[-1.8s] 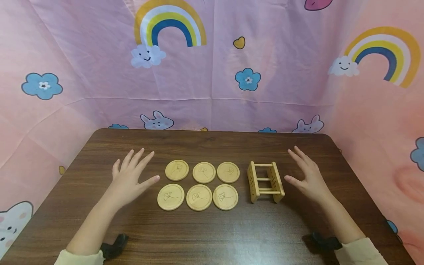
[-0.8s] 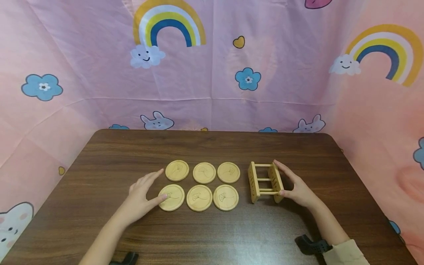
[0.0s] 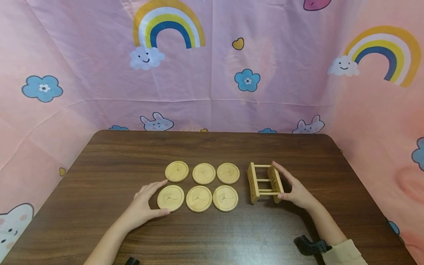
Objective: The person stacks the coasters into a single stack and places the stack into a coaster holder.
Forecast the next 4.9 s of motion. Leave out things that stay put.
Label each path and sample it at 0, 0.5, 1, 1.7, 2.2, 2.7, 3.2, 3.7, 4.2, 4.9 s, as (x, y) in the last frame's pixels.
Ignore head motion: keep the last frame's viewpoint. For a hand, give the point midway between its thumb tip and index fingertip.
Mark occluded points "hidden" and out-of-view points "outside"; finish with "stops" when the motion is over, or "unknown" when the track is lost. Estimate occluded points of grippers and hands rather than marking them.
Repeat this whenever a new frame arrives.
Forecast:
round wooden coaster: (171, 198) (171, 198) (171, 198) (170, 198) (170, 198) (170, 198) (175, 198) (182, 198) (189, 199) (196, 199)
left hand: (163, 195) (165, 199) (165, 199) (165, 199) (165, 199) (164, 198) (170, 199) (177, 200) (183, 200) (189, 200)

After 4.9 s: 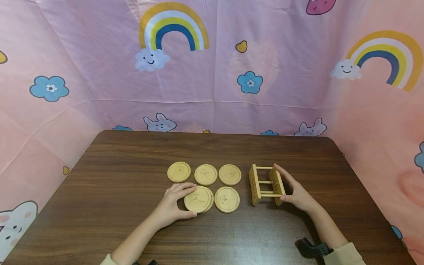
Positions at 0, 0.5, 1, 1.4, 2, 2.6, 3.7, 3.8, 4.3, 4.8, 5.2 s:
left hand: (191, 201) (192, 200) (193, 200) (193, 201) (203, 198) (216, 198) (218, 200) stops

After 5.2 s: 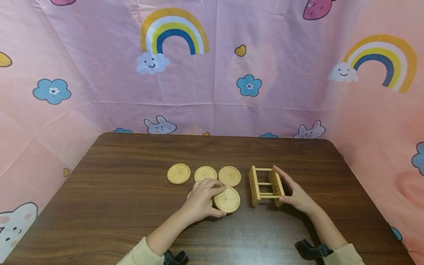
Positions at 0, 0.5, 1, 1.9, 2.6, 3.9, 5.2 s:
round wooden coaster: (227, 199) (221, 197) (208, 195) (202, 197) stops
left hand: (220, 200) (214, 198) (201, 196) (194, 198) (193, 199) (192, 198) (177, 177)

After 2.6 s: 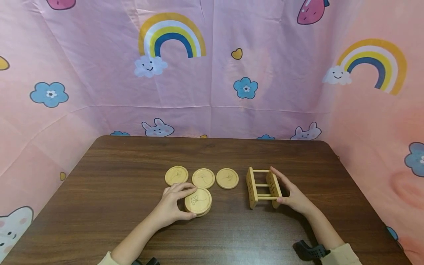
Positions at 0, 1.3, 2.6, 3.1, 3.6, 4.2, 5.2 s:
left hand: (191, 201) (190, 200) (175, 179) (173, 176) stops

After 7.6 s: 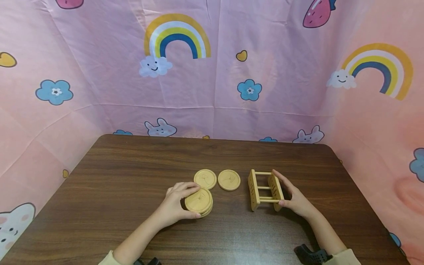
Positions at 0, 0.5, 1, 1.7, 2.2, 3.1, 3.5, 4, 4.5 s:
left hand: (195, 201) (195, 202) (195, 202) (188, 185) (189, 174) (194, 173) (194, 176) stops

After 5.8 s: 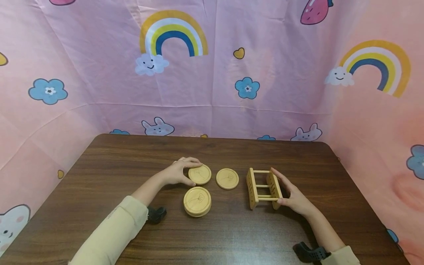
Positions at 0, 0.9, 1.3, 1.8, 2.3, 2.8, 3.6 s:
round wooden coaster: (199, 174) (196, 164) (195, 167) (194, 179) (195, 187) (195, 194) (197, 197)
left hand: (193, 174) (189, 165) (189, 168) (188, 179) (189, 188) (189, 196) (190, 198)

